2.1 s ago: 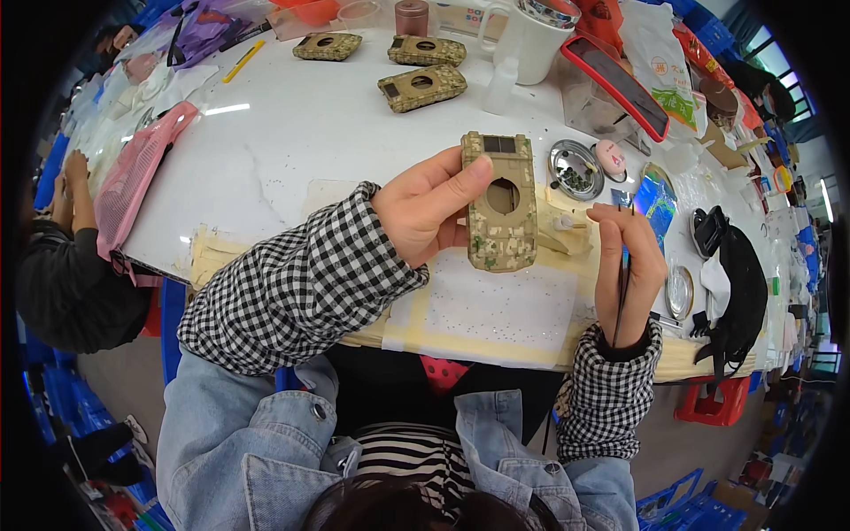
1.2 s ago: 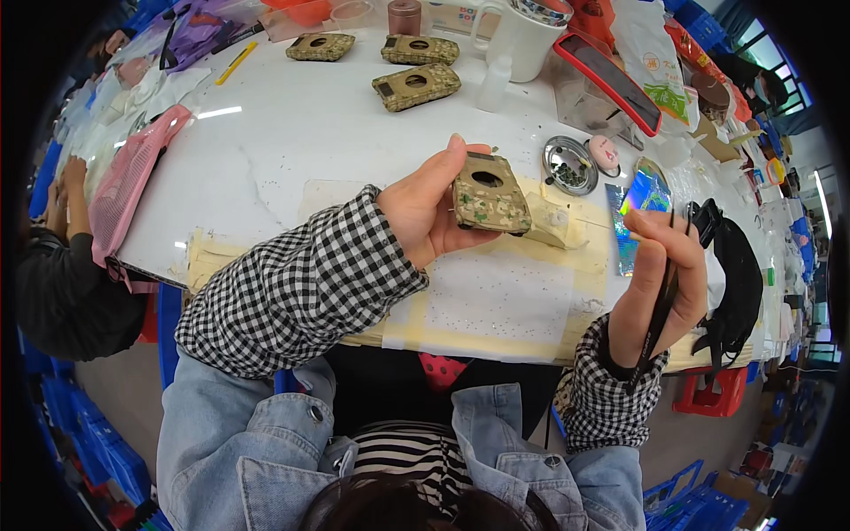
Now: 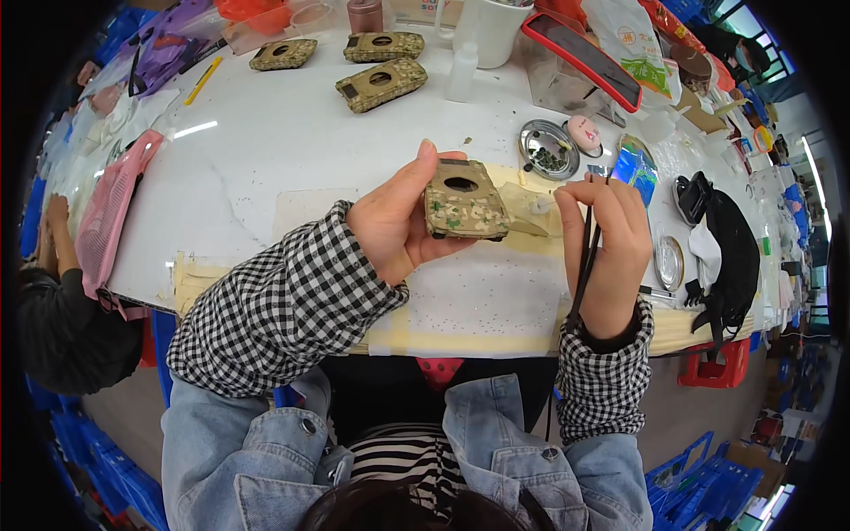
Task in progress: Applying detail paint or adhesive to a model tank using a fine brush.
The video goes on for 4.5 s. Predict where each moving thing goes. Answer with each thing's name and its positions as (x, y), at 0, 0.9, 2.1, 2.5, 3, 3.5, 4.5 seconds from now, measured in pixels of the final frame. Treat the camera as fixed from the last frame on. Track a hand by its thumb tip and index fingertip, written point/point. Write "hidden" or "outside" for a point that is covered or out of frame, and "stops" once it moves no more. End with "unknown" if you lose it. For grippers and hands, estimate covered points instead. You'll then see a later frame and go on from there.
camouflage model tank hull: (465, 200) (473, 211) (455, 196) (449, 195) (445, 199) (448, 201) (455, 207)
black tweezers: (586, 255) (585, 260) (625, 274) (610, 328) (606, 283) (604, 281) (626, 277)
small wooden-handled glue applicator: (552, 203) (530, 207) (551, 206) stops
left hand: (415, 144)/(465, 162) (426, 147)/(480, 173) (414, 139)/(460, 158) stops
right hand: (568, 197)/(577, 192) (544, 202)/(542, 193) (588, 235)/(605, 198) (580, 318)/(592, 296) (591, 272)/(575, 270) (590, 269)/(570, 268) (635, 265)/(600, 259)

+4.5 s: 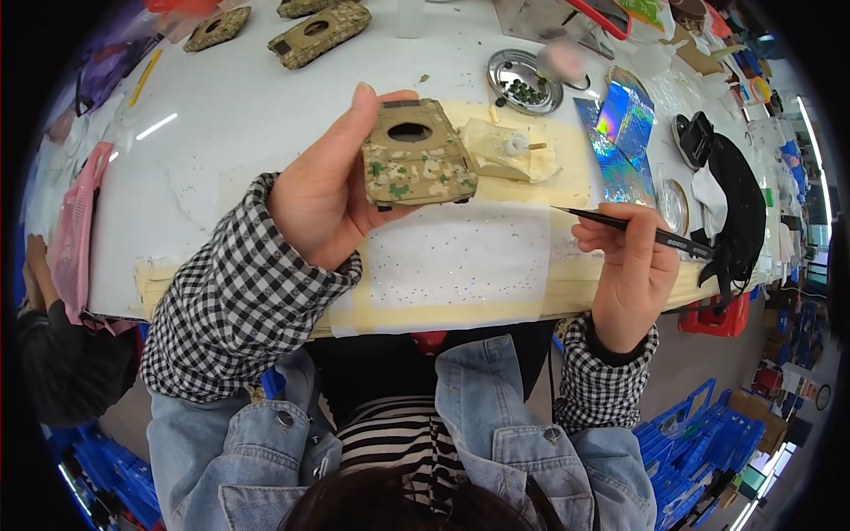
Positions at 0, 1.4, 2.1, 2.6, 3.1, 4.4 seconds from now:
camouflage model tank hull: (417, 154) (438, 158) stops
black tweezers: (635, 230) (587, 188) (584, 188) (585, 188) (584, 187) (590, 205)
left hand: (349, 87)/(419, 101) (370, 94)/(437, 111) stops
right hand: (646, 216)/(602, 207) (557, 164)/(512, 157) (560, 166)/(517, 156) (552, 168)/(511, 158) (553, 166)/(511, 158) (533, 187)/(505, 164)

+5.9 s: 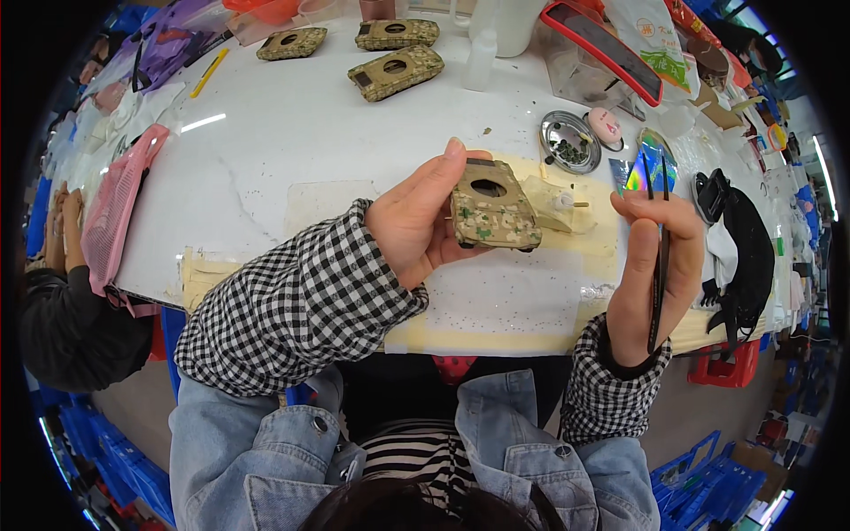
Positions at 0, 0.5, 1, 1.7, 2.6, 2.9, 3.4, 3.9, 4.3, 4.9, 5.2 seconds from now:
camouflage model tank hull: (493, 204) (488, 201) (492, 207) (493, 209) (489, 203) (488, 203) (490, 205) (490, 205) (490, 206) (480, 185) (478, 184)
black tweezers: (660, 252) (619, 249) (634, 244) (625, 237) (665, 239) (635, 234) (628, 233) (622, 233) (620, 234) (615, 230) (648, 275)
small wooden-handled glue applicator: (580, 204) (580, 201) (584, 212) (574, 207) (629, 202) (586, 197) (577, 197) (568, 197) (569, 197) (581, 196) (578, 200)
left hand: (445, 141)/(493, 164) (441, 140)/(490, 163) (447, 140)/(497, 166) (448, 142)/(500, 170) (446, 137)/(496, 167) (445, 133)/(498, 168) (446, 134)/(499, 170) (446, 134)/(500, 171) (447, 135)/(501, 171) (434, 122)/(486, 151) (435, 123)/(484, 147)
right hand: (639, 217)/(631, 198) (591, 209)/(603, 201) (602, 208)/(595, 197) (595, 203)/(584, 194) (647, 196)/(634, 192) (602, 191)/(595, 184) unknown

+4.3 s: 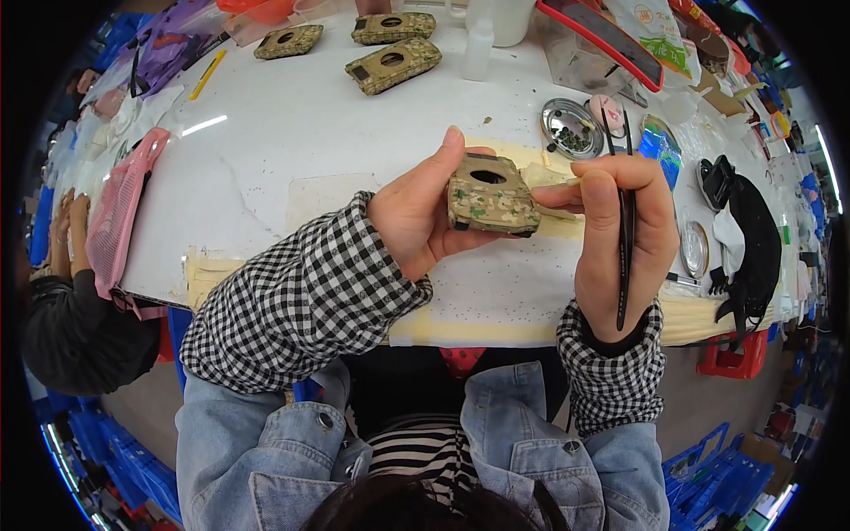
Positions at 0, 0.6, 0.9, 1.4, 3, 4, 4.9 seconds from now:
camouflage model tank hull: (493, 195) (481, 174) (480, 173) (480, 173) hidden (486, 176) (485, 176)
black tweezers: (626, 219) (620, 216) (656, 262) (599, 320) stops
left hand: (446, 124)/(503, 160) (433, 112)/(487, 139) (433, 112)/(485, 136) (418, 120)/(480, 142) unknown
right hand: (590, 175)/(583, 169) (596, 175)/(608, 169) (624, 234)/(647, 196) (576, 313)/(569, 305) (568, 310)/(565, 303) (574, 309)/(568, 303) (579, 309)/(573, 303)

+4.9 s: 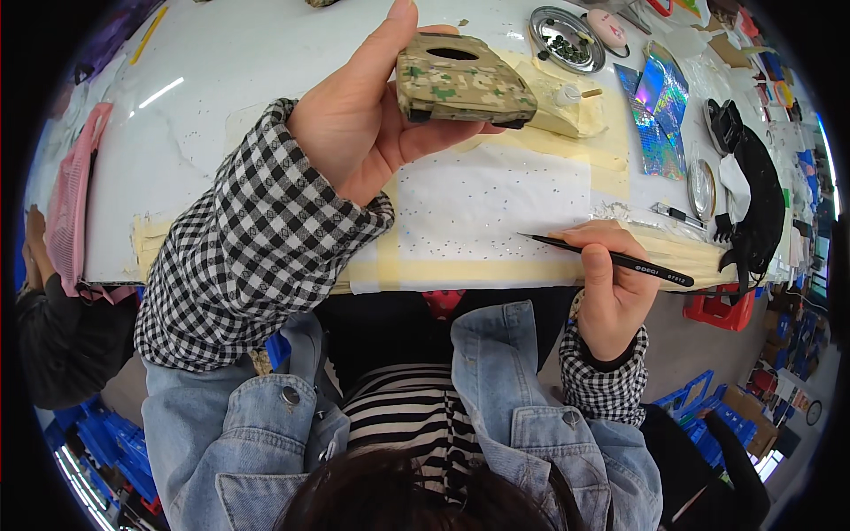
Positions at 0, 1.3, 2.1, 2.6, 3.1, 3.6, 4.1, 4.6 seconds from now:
camouflage model tank hull: (464, 80) (469, 109) (470, 109) (471, 109) (470, 109) (472, 109) (465, 106) (465, 104)
black tweezers: (610, 256) (704, 131) (696, 147) (697, 152) (696, 151) (697, 147) (667, 152) (638, 147)
left hand: (386, 13)/(467, 46) (418, 20)/(491, 72) (420, 17)/(488, 69) (422, 11)/(493, 70) (423, 13)/(494, 69) (422, 14)/(492, 69) (419, 16)/(482, 70) (417, 19)/(479, 71)
right hand: (584, 245)/(576, 237) (632, 103)/(594, 94) (599, 122)/(588, 101) (596, 123)/(586, 102) (599, 122)/(586, 102) (625, 123)/(605, 91) (638, 113)/(642, 94) (599, 105)/(612, 99)

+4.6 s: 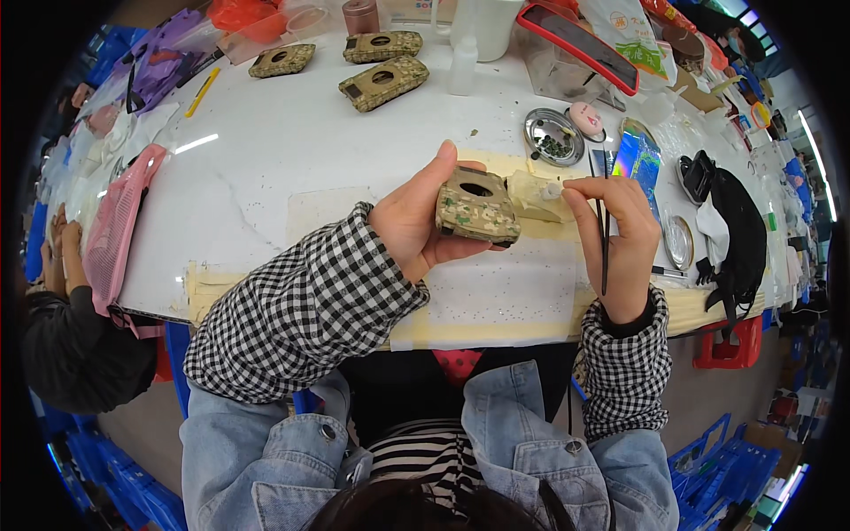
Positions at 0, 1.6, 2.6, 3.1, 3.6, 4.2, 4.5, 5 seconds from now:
camouflage model tank hull: (477, 206) hidden (450, 174) (468, 176) (472, 178) stops
black tweezers: (604, 223) (597, 221) (622, 237) (550, 312) stops
small wooden-handled glue applicator: (562, 190) (542, 207) (561, 191) stops
right hand: (574, 195)/(582, 189) (558, 190)/(552, 194) (599, 211)/(612, 168) (516, 316)/(513, 302) stops

